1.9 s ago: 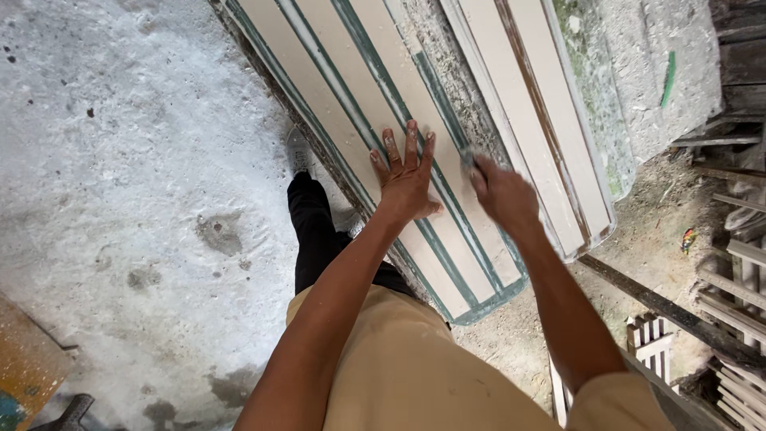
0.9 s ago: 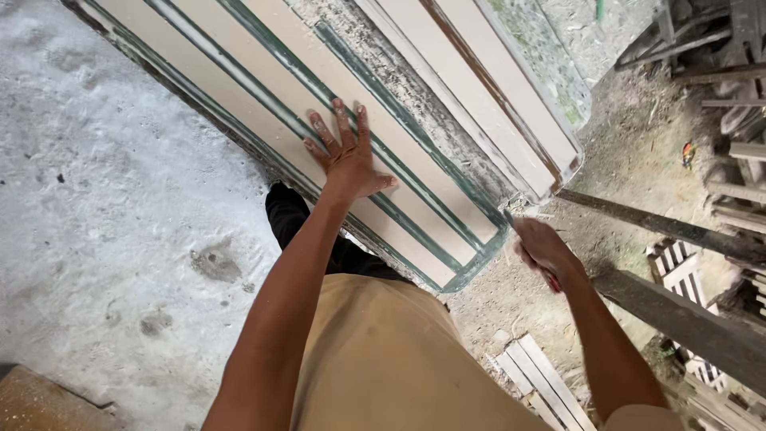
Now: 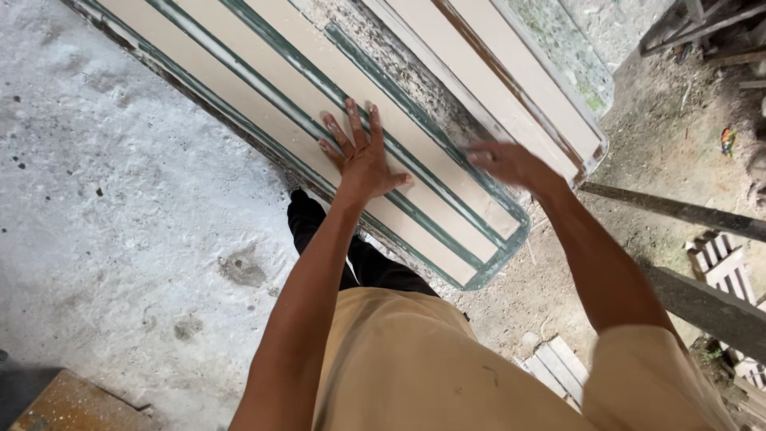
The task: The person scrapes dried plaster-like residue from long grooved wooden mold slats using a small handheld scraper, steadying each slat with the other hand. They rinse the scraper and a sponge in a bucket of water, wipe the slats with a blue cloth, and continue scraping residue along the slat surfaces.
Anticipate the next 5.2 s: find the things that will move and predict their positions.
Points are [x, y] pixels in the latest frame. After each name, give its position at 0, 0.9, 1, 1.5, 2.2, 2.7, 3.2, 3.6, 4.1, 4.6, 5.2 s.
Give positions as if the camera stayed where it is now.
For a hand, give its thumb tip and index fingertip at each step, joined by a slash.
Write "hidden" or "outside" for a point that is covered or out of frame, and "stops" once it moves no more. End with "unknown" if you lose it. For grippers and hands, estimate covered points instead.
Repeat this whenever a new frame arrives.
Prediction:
small red-handled scraper: [479, 156] [467, 154] [429, 119] [485, 170] [443, 141] [398, 80] outside [340, 27] [379, 65] outside outside
left hand: [412, 181]/[371, 106] [418, 183]/[379, 110] [419, 182]/[381, 109] [332, 78]/[254, 29] [322, 80]/[230, 16] [322, 71]/[226, 6] [328, 75]/[243, 17] [334, 75]/[252, 20] [254, 7]/outside [256, 12]/outside [251, 17]/outside
right hand: [472, 161]/[468, 150] [462, 159]/[464, 140] [428, 127]/[429, 110] [471, 168]/[471, 148] [440, 150]/[445, 133] [383, 80]/[384, 64] outside [336, 35]/[343, 19] [366, 65]/[373, 48] outside outside

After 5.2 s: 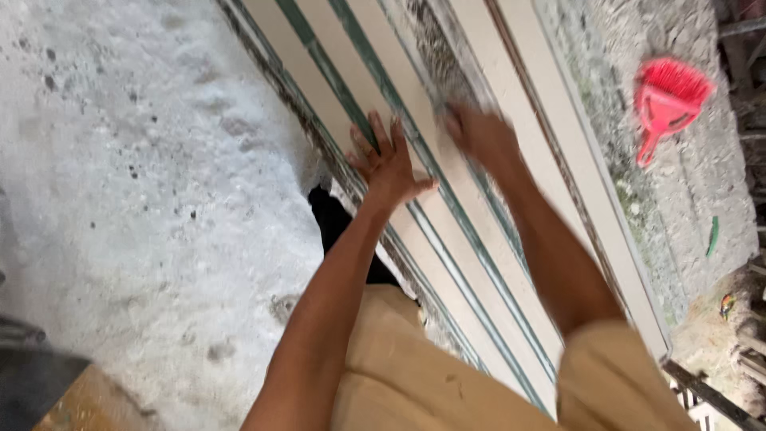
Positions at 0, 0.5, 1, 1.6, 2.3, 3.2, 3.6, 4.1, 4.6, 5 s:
small red-handled scraper: [452, 115] [421, 63] [430, 80] [437, 110] [403, 52] outside outside [388, 21] outside outside
left hand: [439, 188]/[394, 120] [441, 191]/[401, 128] [371, 72]/outside [369, 88]/outside [331, 6]/outside [328, 13]/outside [331, 14]/outside [334, 18]/outside [338, 14]/outside [340, 12]/outside
right hand: [451, 127]/[451, 111] [421, 81]/[423, 66] [424, 85]/[430, 72] [432, 117]/[440, 102] [398, 62]/[406, 49] outside outside [376, 21]/[388, 10] outside outside

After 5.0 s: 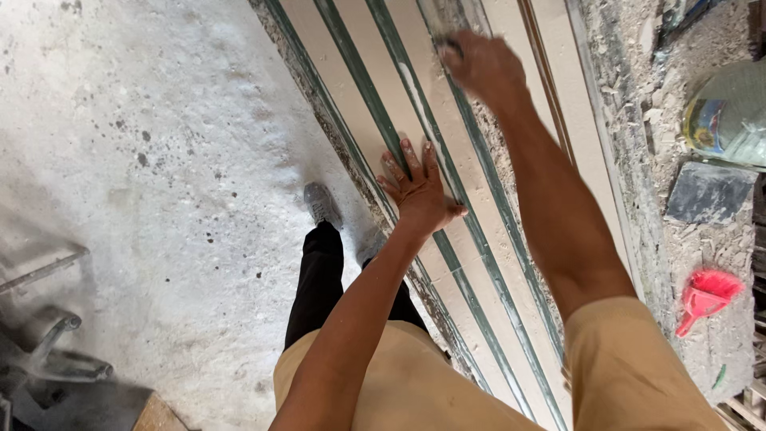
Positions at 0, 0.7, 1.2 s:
small red-handled scraper: [452, 49] [486, 81] [552, 326]
right hand: [452, 66]/[452, 54] [455, 38]/[459, 41] [540, 295]/[541, 298]

